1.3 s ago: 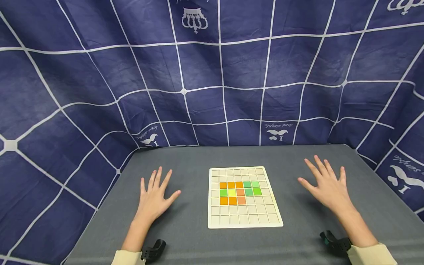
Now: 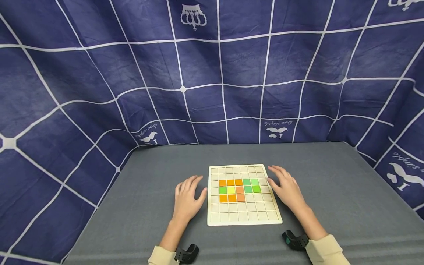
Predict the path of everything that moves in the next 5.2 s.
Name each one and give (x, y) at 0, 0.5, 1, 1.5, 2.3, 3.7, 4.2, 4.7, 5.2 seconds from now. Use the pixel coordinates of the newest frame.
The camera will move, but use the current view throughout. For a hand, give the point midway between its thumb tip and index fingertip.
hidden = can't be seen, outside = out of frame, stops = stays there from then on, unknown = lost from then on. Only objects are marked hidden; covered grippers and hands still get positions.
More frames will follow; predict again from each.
light green square tile: (255, 182) (255, 182) (255, 182) (255, 182) (255, 181) (255, 181) (263, 180) (283, 176) (280, 176)
left hand: (201, 184) (209, 192) (213, 200) (214, 202) unknown
right hand: (268, 175) (257, 176) (254, 180) (253, 184) (254, 181) (254, 182) (264, 180) (283, 174) (280, 175)

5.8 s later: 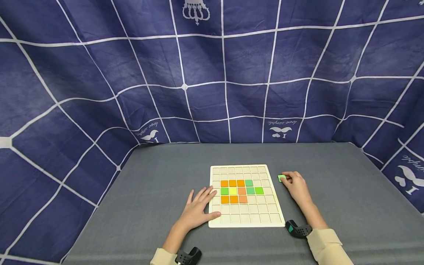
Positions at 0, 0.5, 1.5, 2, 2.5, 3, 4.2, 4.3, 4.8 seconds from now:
mint green square tile: (248, 183) (248, 183) (248, 183) (248, 183) (248, 183) (249, 182) (271, 178) (277, 177) (293, 175)
right hand: (282, 177) (283, 177) (259, 180) (249, 182) (248, 184) (248, 184) (271, 177) (277, 175) (294, 173)

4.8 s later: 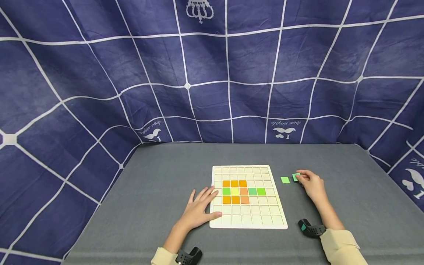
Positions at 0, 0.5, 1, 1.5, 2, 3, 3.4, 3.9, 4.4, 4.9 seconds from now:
orange square tile: (242, 183) (242, 183) (242, 183) (242, 183) (242, 183) (242, 183) (242, 183) (243, 184) (243, 183) (253, 173)
right hand: (297, 174) (296, 176) (297, 177) (300, 176) (287, 173) (245, 183) (243, 184) (242, 184) (243, 184) (253, 173)

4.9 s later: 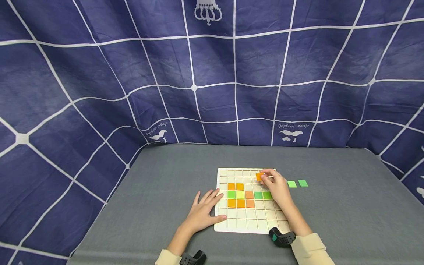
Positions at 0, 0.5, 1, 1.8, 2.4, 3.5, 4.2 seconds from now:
orange square tile: (260, 177) (287, 175) (314, 179) (314, 182) stops
right hand: (259, 176) (287, 173) (317, 177) (318, 182) (326, 180) (283, 175) (243, 185)

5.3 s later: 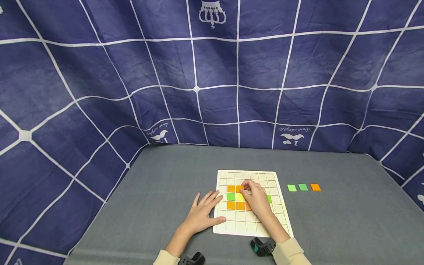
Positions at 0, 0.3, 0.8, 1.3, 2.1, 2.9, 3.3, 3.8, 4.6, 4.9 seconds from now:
orange square tile: (239, 189) (239, 189) (240, 190) (242, 191) (269, 190) (298, 183) (329, 185) stops
right hand: (239, 190) (239, 192) (239, 190) (241, 192) (267, 190) (299, 182) (333, 185) (332, 184) (334, 187) (335, 186)

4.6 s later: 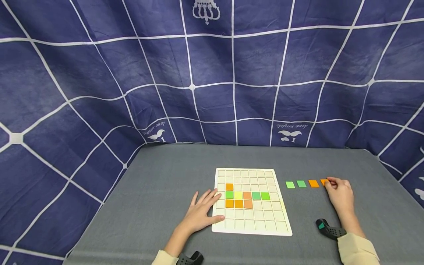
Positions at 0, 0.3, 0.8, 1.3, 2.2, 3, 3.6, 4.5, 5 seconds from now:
orange square tile: (229, 187) (229, 187) (229, 187) (229, 187) (229, 187) (229, 187) (229, 188) (246, 177) (260, 182)
right hand: (331, 183) (333, 183) (326, 177) (279, 179) (227, 185) (225, 189) (225, 189) (243, 178) (257, 184)

